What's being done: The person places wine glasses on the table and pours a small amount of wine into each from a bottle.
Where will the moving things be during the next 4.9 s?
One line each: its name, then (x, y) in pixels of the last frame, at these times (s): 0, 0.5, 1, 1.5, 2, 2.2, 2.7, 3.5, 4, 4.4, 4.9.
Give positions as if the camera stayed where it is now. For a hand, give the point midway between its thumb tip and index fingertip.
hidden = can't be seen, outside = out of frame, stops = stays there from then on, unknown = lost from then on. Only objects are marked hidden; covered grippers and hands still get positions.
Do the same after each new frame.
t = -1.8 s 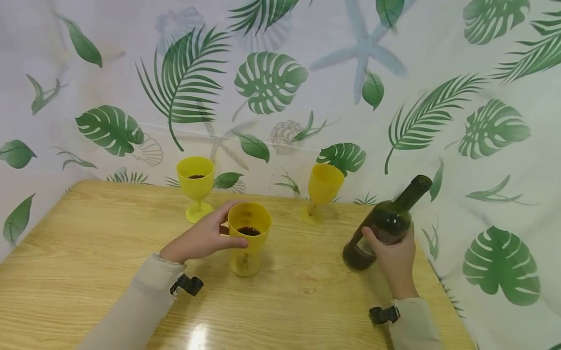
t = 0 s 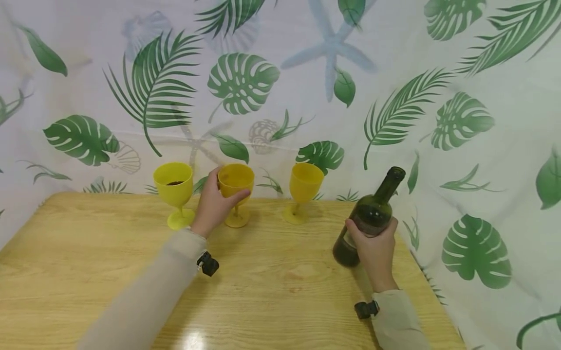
yellow plastic goblet: (303, 191) (303, 191) (303, 191) (303, 191) (303, 191) (303, 191) (303, 190) (304, 197) (286, 220) (255, 232) (238, 242)
dark green wine bottle: (367, 220) (368, 219) (367, 218) (367, 218) (367, 218) (366, 217) (367, 219) (366, 219) (367, 218) (367, 218) (346, 220)
left hand: (249, 177) (252, 178) (249, 181) (278, 205) (300, 191) (301, 186) (310, 179) (311, 185) (291, 206) (260, 216) (246, 224)
right hand: (365, 212) (366, 213) (365, 213) (365, 213) (365, 212) (364, 212) (365, 212) (366, 212) (363, 213) (363, 212) (345, 214)

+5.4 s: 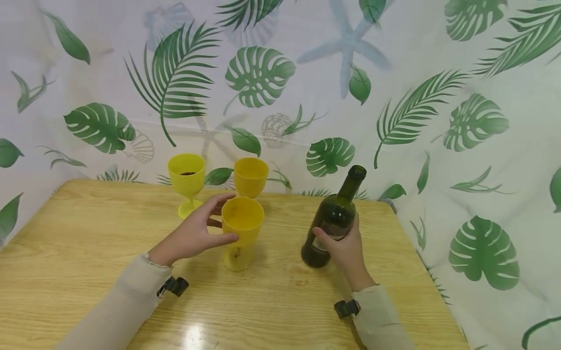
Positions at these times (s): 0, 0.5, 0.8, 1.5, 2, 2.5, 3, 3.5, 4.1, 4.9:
dark green wine bottle: (332, 219) (321, 220) (309, 221) (306, 222) (306, 222) (306, 222) (306, 221) (306, 221) (306, 221) (312, 221)
right hand: (333, 213) (323, 214) (311, 215) (305, 217) (304, 218) (305, 219) (305, 218) (305, 218) (310, 215) (313, 217)

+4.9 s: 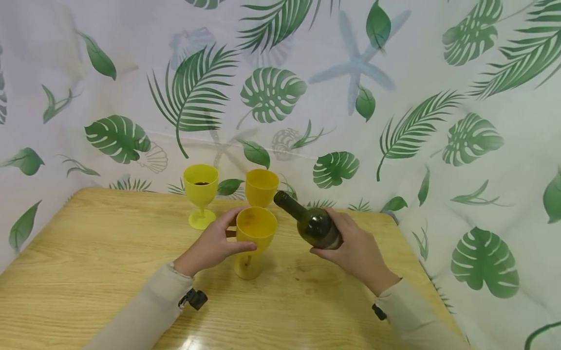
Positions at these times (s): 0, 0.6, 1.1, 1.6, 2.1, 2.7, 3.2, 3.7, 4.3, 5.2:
dark green wine bottle: (322, 229) (328, 225) (330, 221) (333, 216) (334, 215) (331, 212) (329, 209) (329, 208) stops
right hand: (322, 226) (325, 223) (323, 217) (324, 214) (325, 215) (322, 213) (319, 209) (319, 207) stops

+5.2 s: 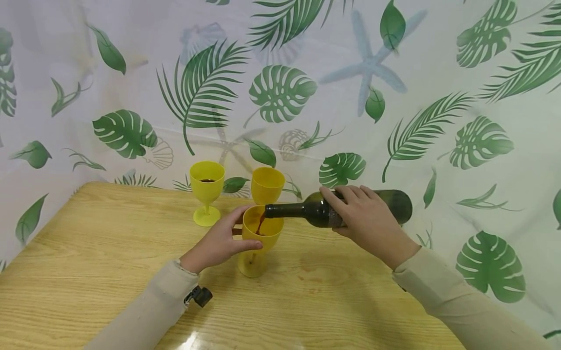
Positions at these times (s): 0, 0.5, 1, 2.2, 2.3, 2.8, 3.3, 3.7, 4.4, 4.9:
dark green wine bottle: (341, 209) (342, 209) hidden (342, 211) (342, 210) (344, 206) (346, 203) (347, 198) (347, 195) (346, 192)

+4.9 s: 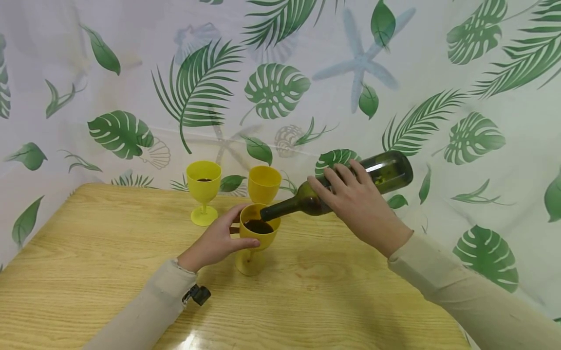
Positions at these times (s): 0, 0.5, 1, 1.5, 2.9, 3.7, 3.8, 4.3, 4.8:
dark green wine bottle: (339, 188) (338, 186) (336, 182) (335, 180) (333, 185) (327, 209) (325, 210) (331, 211) (343, 216)
right hand: (328, 189) (328, 188) (326, 187) (323, 186) (323, 188) (323, 206) (324, 206) (331, 205) (344, 211)

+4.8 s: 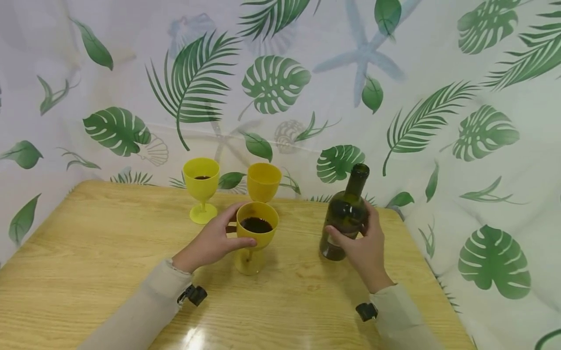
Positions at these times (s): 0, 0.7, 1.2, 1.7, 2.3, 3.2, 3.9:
yellow plastic goblet: (255, 237) (255, 236) (254, 236) (254, 236) (253, 236) (282, 223) (306, 204)
dark green wine bottle: (345, 215) (360, 223) (361, 223) (360, 222) stops
right hand: (346, 210) (362, 215) stops

